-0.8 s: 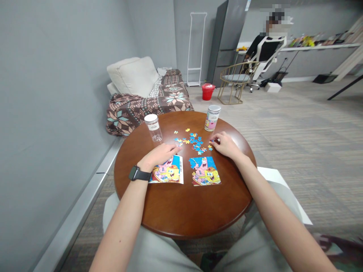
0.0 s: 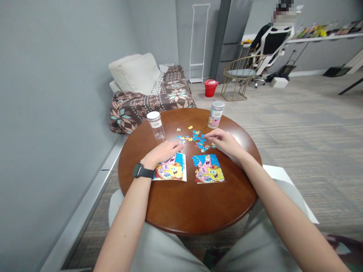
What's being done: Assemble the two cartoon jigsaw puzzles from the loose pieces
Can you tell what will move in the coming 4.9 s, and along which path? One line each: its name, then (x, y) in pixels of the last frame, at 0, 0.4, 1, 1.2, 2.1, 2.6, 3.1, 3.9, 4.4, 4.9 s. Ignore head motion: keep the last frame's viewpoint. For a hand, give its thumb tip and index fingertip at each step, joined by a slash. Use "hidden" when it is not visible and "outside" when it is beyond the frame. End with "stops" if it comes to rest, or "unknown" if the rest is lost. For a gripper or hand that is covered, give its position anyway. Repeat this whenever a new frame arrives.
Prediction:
cartoon reference picture card: (170, 167) (170, 167) (178, 169) stops
small blue jigsaw piece: (205, 137) (203, 143) (201, 150) (199, 153) (196, 163) (195, 163) (195, 163) (195, 164) (195, 165) (194, 170)
left hand: (184, 146)/(178, 154) (184, 146)/(177, 154) (200, 153)/(196, 157) (201, 158)/(194, 160) (185, 168)/(191, 165) (185, 168)/(191, 165) (187, 168)/(190, 166) (188, 169)/(191, 165) (188, 168)/(191, 165) (186, 172)/(188, 164)
right hand: (208, 139)/(205, 138) (204, 146)/(202, 145) (202, 152)/(200, 146) (200, 156)/(199, 151) (198, 164)/(196, 163) (198, 166)/(195, 164) (198, 167)/(195, 164) (198, 167)/(195, 165) (198, 166)/(196, 164) (195, 171)/(193, 168)

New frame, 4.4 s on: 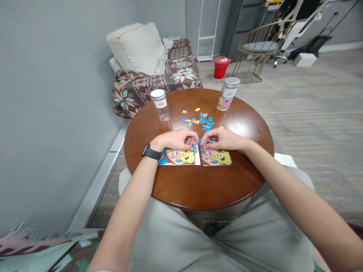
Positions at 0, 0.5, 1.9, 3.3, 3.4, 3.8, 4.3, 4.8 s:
small blue jigsaw piece: (201, 147) (199, 153) (197, 158) stops
blue patterned jigsaw piece: hidden hidden hidden (211, 130) (209, 132) (202, 140) (202, 140) (202, 143)
left hand: (194, 150)/(196, 148) (191, 154)/(193, 147) (193, 144)/(188, 142) (187, 151)/(183, 141) (187, 151)/(183, 141) (187, 152)/(184, 141) (189, 150)/(185, 141) (201, 145)/(198, 146)
right hand: (204, 149)/(201, 147) (201, 153)/(199, 151) (223, 116)/(220, 121) (216, 132)/(213, 131) (213, 133)/(210, 133) (203, 140)/(201, 142) (204, 143)/(199, 140) (203, 144)/(202, 143)

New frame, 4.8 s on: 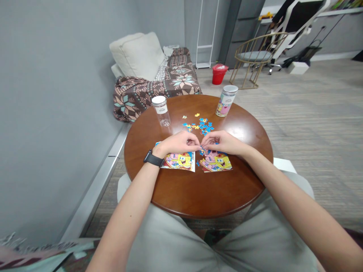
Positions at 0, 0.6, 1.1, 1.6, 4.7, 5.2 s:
left hand: (201, 150)/(198, 151) (199, 152)/(193, 152) (199, 154)/(192, 153) (199, 154)/(190, 151) (200, 146)/(194, 147) (200, 147)/(194, 147)

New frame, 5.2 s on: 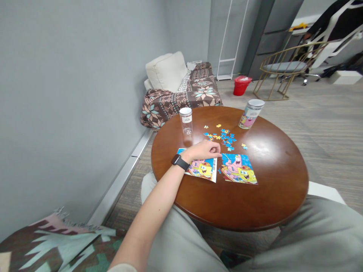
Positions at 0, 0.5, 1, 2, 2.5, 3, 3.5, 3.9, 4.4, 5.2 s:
blue jigsaw piece with white back: hidden hidden hidden hidden hidden hidden hidden hidden (218, 142) (222, 134)
left hand: (221, 156)/(215, 156) (223, 165)/(216, 156) (205, 158)/(200, 149) (211, 155)/(203, 147) (214, 154)/(210, 139) (214, 153)/(214, 141) (212, 147)/(213, 148) (210, 146)/(210, 147) stops

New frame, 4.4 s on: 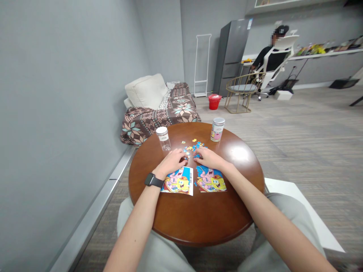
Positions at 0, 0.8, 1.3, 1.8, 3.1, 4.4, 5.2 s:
blue jigsaw piece with white back: (195, 156) (196, 149) (195, 150) (195, 147) (195, 151) stops
right hand: (194, 159)/(192, 157) (194, 150)/(196, 152) (196, 150)/(193, 151) (197, 149)/(196, 148) (197, 157)/(196, 150) (197, 157)/(195, 151) (195, 153)/(196, 152)

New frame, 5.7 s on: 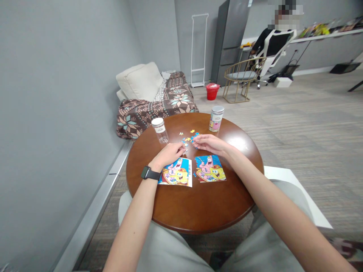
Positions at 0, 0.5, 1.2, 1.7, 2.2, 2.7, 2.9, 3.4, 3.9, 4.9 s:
cartoon reference picture card: (176, 172) (171, 164) stops
left hand: (186, 151)/(185, 153) (176, 158)/(177, 153) (182, 154)/(181, 151) stops
right hand: (195, 142)/(195, 141) (195, 143)/(194, 139) (197, 147)/(196, 137) (195, 147)/(196, 141) (195, 145)/(195, 142) (193, 138)/(200, 144) (192, 137)/(202, 144) (193, 140)/(197, 143) stops

